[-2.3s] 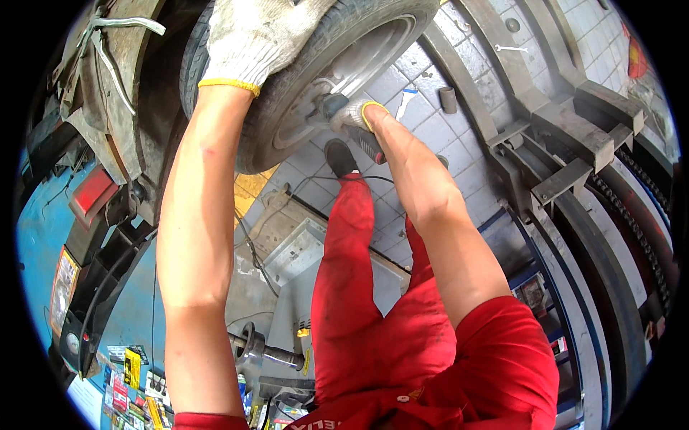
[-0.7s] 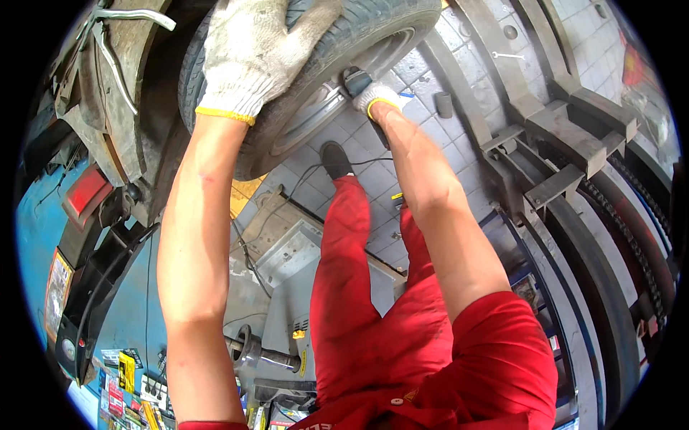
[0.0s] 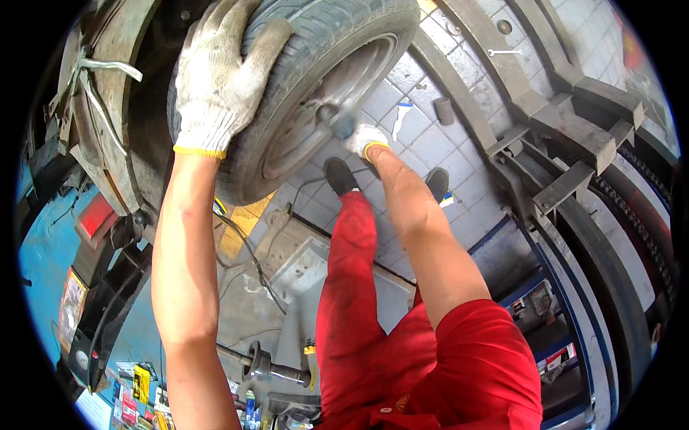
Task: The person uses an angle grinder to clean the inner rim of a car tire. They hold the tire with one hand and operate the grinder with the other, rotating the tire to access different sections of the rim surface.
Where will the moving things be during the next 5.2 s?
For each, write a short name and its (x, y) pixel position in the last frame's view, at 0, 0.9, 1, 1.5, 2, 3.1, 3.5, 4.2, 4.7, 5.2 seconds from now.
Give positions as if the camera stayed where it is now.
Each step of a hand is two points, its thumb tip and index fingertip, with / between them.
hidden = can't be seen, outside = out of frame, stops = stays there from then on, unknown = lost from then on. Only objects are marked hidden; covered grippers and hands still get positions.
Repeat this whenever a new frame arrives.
car tire on alloy rim: (293, 86) (310, 78) (311, 77) (300, 78) (305, 71) (330, 77) (317, 77) (313, 77) (329, 71) (317, 77)
angle grinder: (355, 134) (339, 119) (340, 109) (325, 111) (325, 105) (324, 114) (309, 119) (317, 116) (318, 116) (328, 105)
left hand: (279, 33)/(253, 1) (273, 29)/outside (273, 30)/outside (273, 32)/outside (266, 29)/outside (266, 25)/outside (256, 30)/outside (264, 29)/outside (264, 27)/outside (257, 32)/outside
right hand: (344, 141)/(356, 123) (334, 124)/(346, 112) (330, 120)/(343, 108) (320, 114)/(326, 106) (321, 107)/(327, 100) (310, 120)/(320, 104) (303, 119)/(314, 103) (303, 120)/(307, 112) (302, 122)/(311, 107) (327, 107)/(335, 98)

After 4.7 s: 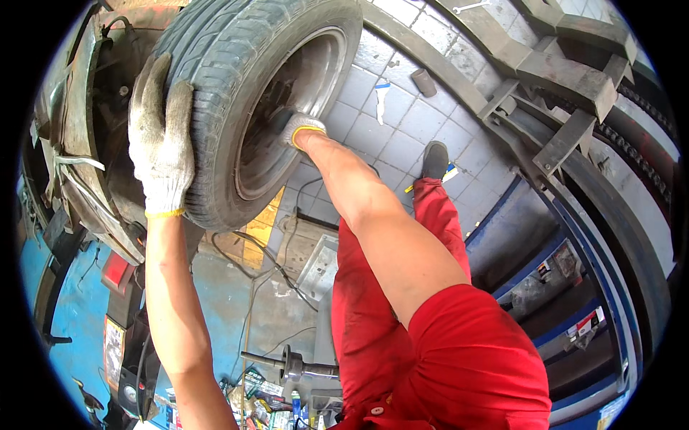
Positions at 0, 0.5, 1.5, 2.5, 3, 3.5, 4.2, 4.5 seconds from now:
car tire on alloy rim: (253, 102) (244, 112) (258, 105) (248, 71) (245, 85) (248, 77) (258, 87) (255, 80)
angle grinder: (291, 127) (297, 113) (318, 77) (315, 56) (311, 55) (310, 51) (325, 72) (324, 99)
left hand: (178, 93)/(163, 65) (174, 99)/(159, 72) (233, 13)/outside outside outside outside outside outside
right hand: (277, 138)/(283, 119) (296, 116)/(302, 105) (315, 72)/(319, 65) (310, 51)/(315, 45) (308, 52)/(314, 43) (313, 45)/(319, 39) (324, 73)/(329, 66) (327, 99)/(332, 91)

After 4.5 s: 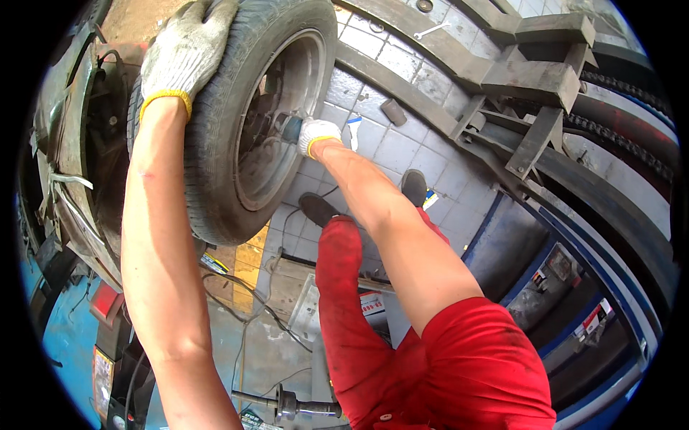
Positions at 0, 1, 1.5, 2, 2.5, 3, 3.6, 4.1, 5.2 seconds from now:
car tire on alloy rim: (234, 107) (231, 100) (224, 106) (225, 104) (223, 110) (219, 119) (215, 142) (239, 133) (222, 198)
angle grinder: (304, 133) (326, 86) (335, 107) (325, 105) (324, 91) (310, 121) (296, 154) (308, 164) (282, 237)
left hand: (226, 7)/(211, 6) (237, 1)/outside (236, 1)/outside outside/(208, 6) (235, 3)/(206, 8) (233, 11)/(204, 16) (197, 81)/(172, 59) (182, 145)/(160, 119) (196, 286)/(168, 265)
right hand: (306, 133)/(311, 125) (319, 78)/(324, 71) (334, 101)/(338, 99) (321, 98)/(326, 94) (301, 87)/(307, 78) (306, 121)/(311, 115) (281, 154)/(291, 151) (286, 197)/(291, 186) (260, 241)/(258, 231)

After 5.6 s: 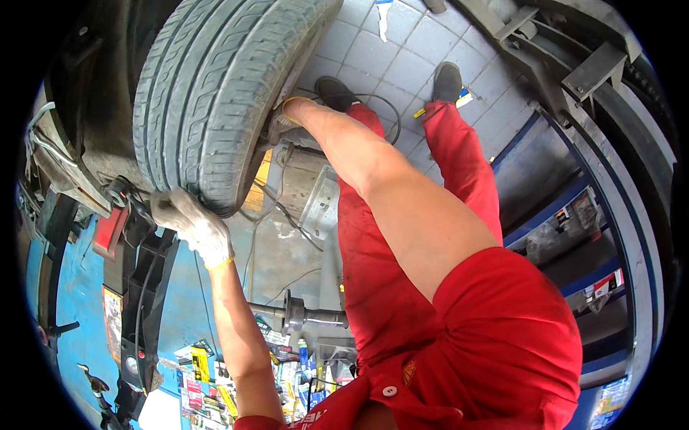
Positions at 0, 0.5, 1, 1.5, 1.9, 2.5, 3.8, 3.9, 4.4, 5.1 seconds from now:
car tire on alloy rim: (226, 91) (215, 108) (209, 118) (205, 132) (209, 135) (209, 128) outside outside outside (221, 10)
angle grinder: (289, 129) (294, 128) (279, 125) (274, 140) (270, 156) (282, 139) (413, 118) (413, 117) (425, 104) (523, 33)
left hand: (179, 188)/(154, 183) (153, 170)/(130, 156) (149, 191)/(129, 174) (160, 207)/(136, 193) (168, 215)/(144, 201) (163, 203)/(139, 190) unknown
right hand: (265, 140)/(261, 127) (288, 144)/(286, 138) (272, 141)/(268, 128) (261, 153)/(258, 140) (257, 161)/(254, 147) (272, 152)/(272, 137) (401, 125)/(412, 115) (401, 125)/(411, 116) (415, 105)/(420, 101) (518, 36)/(509, 18)

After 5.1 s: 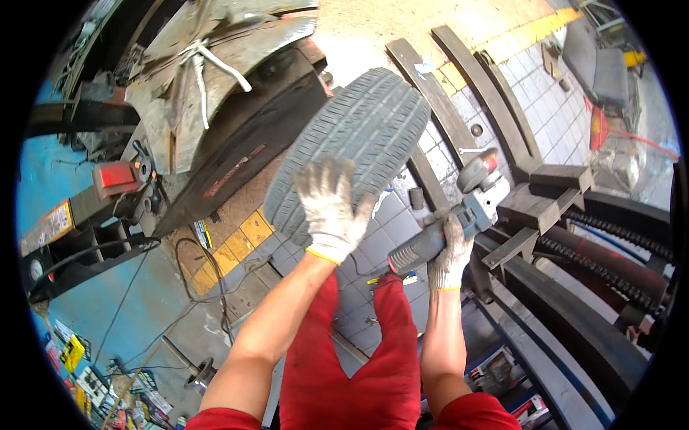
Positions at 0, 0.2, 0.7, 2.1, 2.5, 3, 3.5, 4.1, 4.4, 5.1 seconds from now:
car tire on alloy rim: (347, 156) (349, 159) (345, 166) (295, 176) (322, 160) (334, 131) (344, 132) (336, 135) stops
angle grinder: (450, 220) (432, 185) (420, 172) (412, 259) (408, 275) (419, 257) (417, 253) (399, 241) (400, 249) (389, 243)
left hand: (367, 199)/(347, 163) (363, 213)/(353, 174) (310, 193)/(315, 180) (282, 186)/(263, 144) (346, 126)/(338, 97) (326, 125)/(320, 94) (341, 141)/(334, 116) (399, 271)/(379, 279) (403, 275)/(378, 282) (388, 271)/(379, 260)
right hand: (447, 221)/(447, 214) (425, 182)/(424, 171) (410, 172)/(421, 154) (404, 260)/(404, 254) (395, 279)/(403, 266) (414, 254)/(418, 255) (413, 248)/(414, 248) (401, 232)/(389, 245) (401, 236)/(390, 250) (384, 238)/(382, 236)

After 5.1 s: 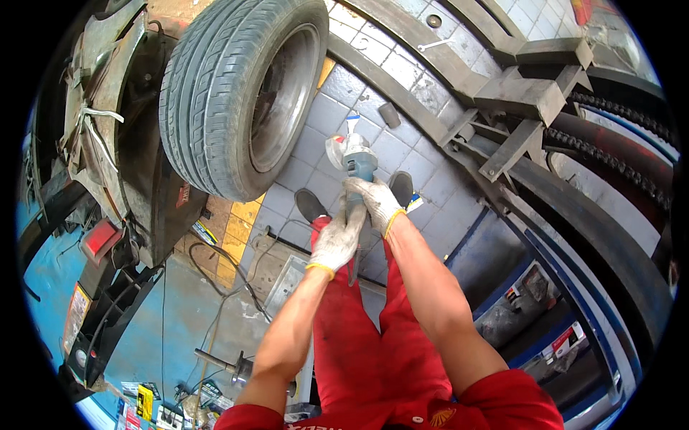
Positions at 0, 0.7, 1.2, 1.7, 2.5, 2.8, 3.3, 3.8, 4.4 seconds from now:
car tire on alloy rim: (244, 95) (248, 84) (242, 83) (243, 86) (242, 91) (241, 96) (234, 109) (232, 112) (233, 106)
angle grinder: (356, 183) (318, 92) (315, 86) (317, 87) (310, 107) (306, 118) (296, 133) (311, 103) (293, 130)
left hand: (361, 218)/(351, 205) (227, 56)/(204, 35) (225, 53)/(201, 32) (228, 53)/(203, 32) (235, 55)/(209, 30) (228, 70)/(201, 45) (208, 103)/(184, 76) (206, 101)/(181, 75) (199, 101)/(177, 75)
right hand: (347, 179)/(350, 176) (318, 94)/(326, 87) (315, 82)/(319, 80) (311, 86)/(318, 82) (297, 110)/(305, 108) (302, 130)/(310, 125) (284, 136)/(290, 134) (299, 107)/(312, 97) (285, 137)/(295, 126)

